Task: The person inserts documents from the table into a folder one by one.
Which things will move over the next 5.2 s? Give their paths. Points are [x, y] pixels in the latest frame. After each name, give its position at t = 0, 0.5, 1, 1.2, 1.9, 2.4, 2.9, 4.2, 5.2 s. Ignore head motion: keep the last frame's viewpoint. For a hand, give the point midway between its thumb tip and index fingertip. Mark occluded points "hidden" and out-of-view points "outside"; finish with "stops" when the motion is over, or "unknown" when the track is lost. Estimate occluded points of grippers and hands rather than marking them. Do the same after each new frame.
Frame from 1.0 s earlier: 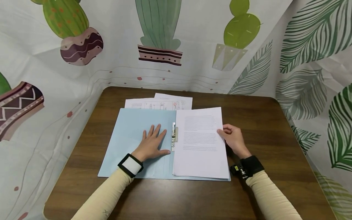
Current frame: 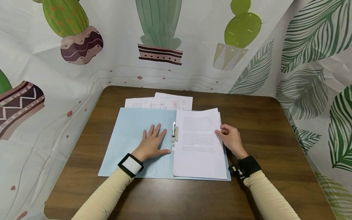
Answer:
right hand: [214, 130] [214, 131] [216, 129] [215, 129] [216, 130] [218, 130] [220, 131] [223, 133] [223, 133]

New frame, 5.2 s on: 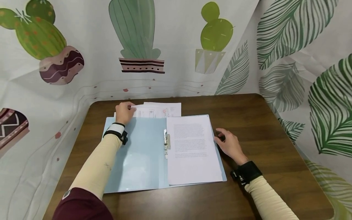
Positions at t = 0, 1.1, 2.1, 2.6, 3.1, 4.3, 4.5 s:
technical drawing sheet with red stamp: [151, 112] [147, 107] [152, 88] [172, 98] [187, 128] [194, 139] [196, 139]
left hand: [132, 107] [133, 91] [119, 64] [137, 74] [157, 97] [160, 111] [157, 119]
right hand: [213, 134] [213, 134] [214, 131] [215, 121] [213, 122] [209, 131] [210, 132]

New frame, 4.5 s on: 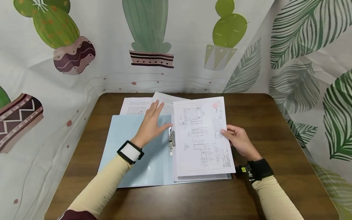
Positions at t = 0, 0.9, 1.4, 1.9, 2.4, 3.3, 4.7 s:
technical drawing sheet with red stamp: [202, 136] [203, 138] [202, 139] [199, 141] [197, 142] [196, 144] [197, 146]
right hand: [217, 130] [217, 132] [215, 133] [213, 133] [211, 134] [210, 136] [213, 136]

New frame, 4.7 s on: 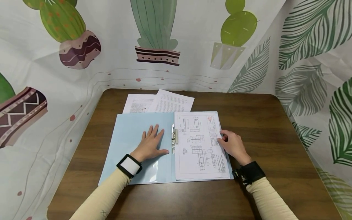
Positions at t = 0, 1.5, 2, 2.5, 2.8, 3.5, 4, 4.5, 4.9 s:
technical drawing sheet with red stamp: [200, 145] [213, 150] stops
left hand: [164, 141] [158, 120] [153, 93] [155, 96] [155, 102] [158, 104] [157, 100] [153, 99] [154, 99]
right hand: [217, 136] [218, 134] [220, 134] [222, 135] [226, 136] stops

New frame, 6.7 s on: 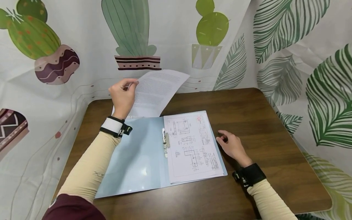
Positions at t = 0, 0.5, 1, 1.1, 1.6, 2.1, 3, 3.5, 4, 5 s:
white sheet with dense printed text: [154, 94] [157, 84] [179, 98] [184, 101] [191, 115] [193, 118] [195, 126] [195, 133] [194, 136] [191, 144]
left hand: [135, 80] [132, 76] [153, 90] [157, 93] [166, 105] [167, 107] [156, 120] [154, 134] [153, 140] [154, 144]
right hand: [216, 135] [215, 132] [213, 119] [213, 118] [211, 122] [211, 124] [212, 127] [211, 131] [209, 134] [206, 140]

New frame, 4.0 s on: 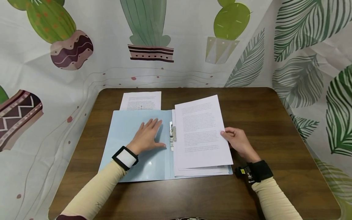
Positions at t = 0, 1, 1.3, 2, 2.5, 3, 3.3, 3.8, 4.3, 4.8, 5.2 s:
white sheet with dense printed text: [202, 133] [199, 140] stops
right hand: [218, 132] [214, 137] [214, 138] [214, 136] [214, 137] [215, 134] [215, 132] [209, 134] stops

